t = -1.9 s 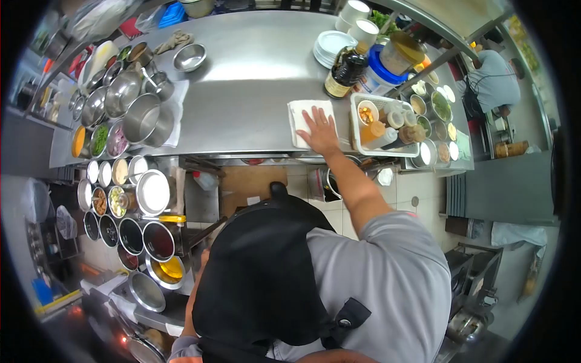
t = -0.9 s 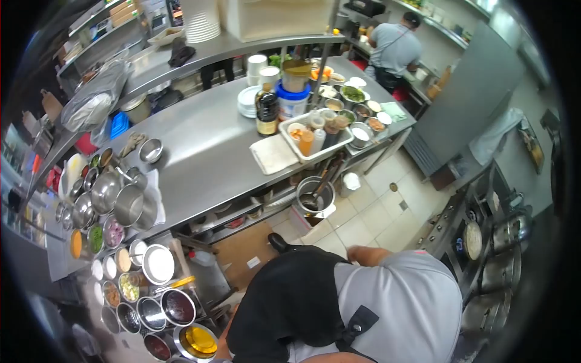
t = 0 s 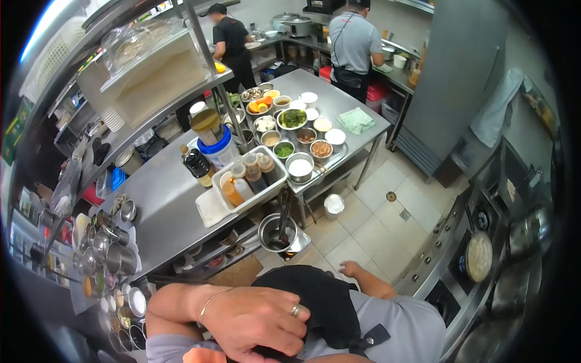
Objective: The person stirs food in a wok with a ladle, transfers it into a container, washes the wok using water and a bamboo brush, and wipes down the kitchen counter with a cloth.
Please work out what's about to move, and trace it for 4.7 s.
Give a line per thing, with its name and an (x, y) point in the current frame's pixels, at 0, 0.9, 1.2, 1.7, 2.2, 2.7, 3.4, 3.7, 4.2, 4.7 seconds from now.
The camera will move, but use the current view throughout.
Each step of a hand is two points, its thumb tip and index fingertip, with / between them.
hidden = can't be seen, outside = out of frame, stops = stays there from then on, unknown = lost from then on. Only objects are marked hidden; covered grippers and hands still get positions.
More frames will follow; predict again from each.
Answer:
left hand: outside/(283, 355) (417, 194)/(416, 188) (407, 124)/(410, 124) (400, 101)/(400, 102) (404, 96)/(399, 95) (379, 172)/(375, 174) (376, 166)/(377, 170) (439, 78)/(432, 80) (432, 71)/(429, 70) (420, 78)/(416, 81)
right hand: (336, 270)/(339, 263) (383, 236)/(383, 232) (407, 219)/(408, 217) (420, 184)/(419, 182) (428, 152)/(425, 151) (403, 137)/(398, 137) (405, 134)/(403, 133) (376, 103)/(373, 103) (367, 112)/(362, 108) (367, 112)/(362, 107)

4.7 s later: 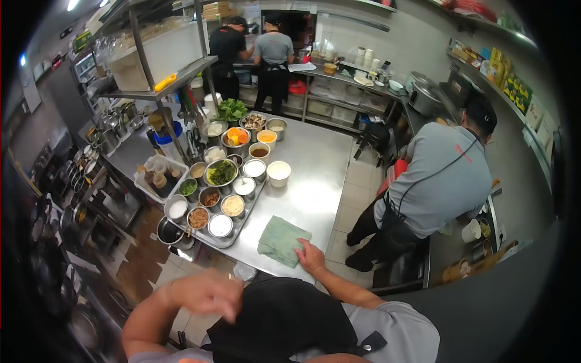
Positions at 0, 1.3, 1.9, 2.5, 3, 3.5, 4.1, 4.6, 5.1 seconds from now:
green folded cloth: (284, 241) (284, 241) (284, 241) (295, 224) (304, 210) (296, 265) (300, 246) (303, 252) (299, 243)
left hand: (239, 313)/(237, 307) (256, 276)/(253, 254) (256, 275)/(253, 254) (254, 277)/(253, 254) (221, 300)/(219, 294) (231, 295)/(229, 289) (255, 285)/(253, 269) (275, 282)/(269, 263) (275, 285)/(268, 266)

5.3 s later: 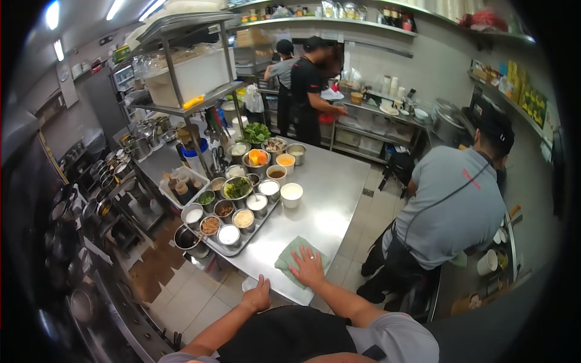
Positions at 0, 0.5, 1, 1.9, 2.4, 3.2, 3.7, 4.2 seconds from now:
left hand: (268, 296)/(266, 278) (272, 298)/(267, 277) (272, 299)/(267, 277) (259, 300)/(259, 284) (202, 351)/(204, 350) (170, 333)/(173, 335) (150, 307)/(151, 310) (123, 253)/(123, 255)
right hand: (291, 265)/(294, 249) (293, 265)/(297, 250) (292, 265)/(295, 250) (287, 266)/(288, 251) (248, 273)/(242, 259) (229, 287)/(233, 285) (169, 253)/(170, 252) (158, 233)/(160, 232)

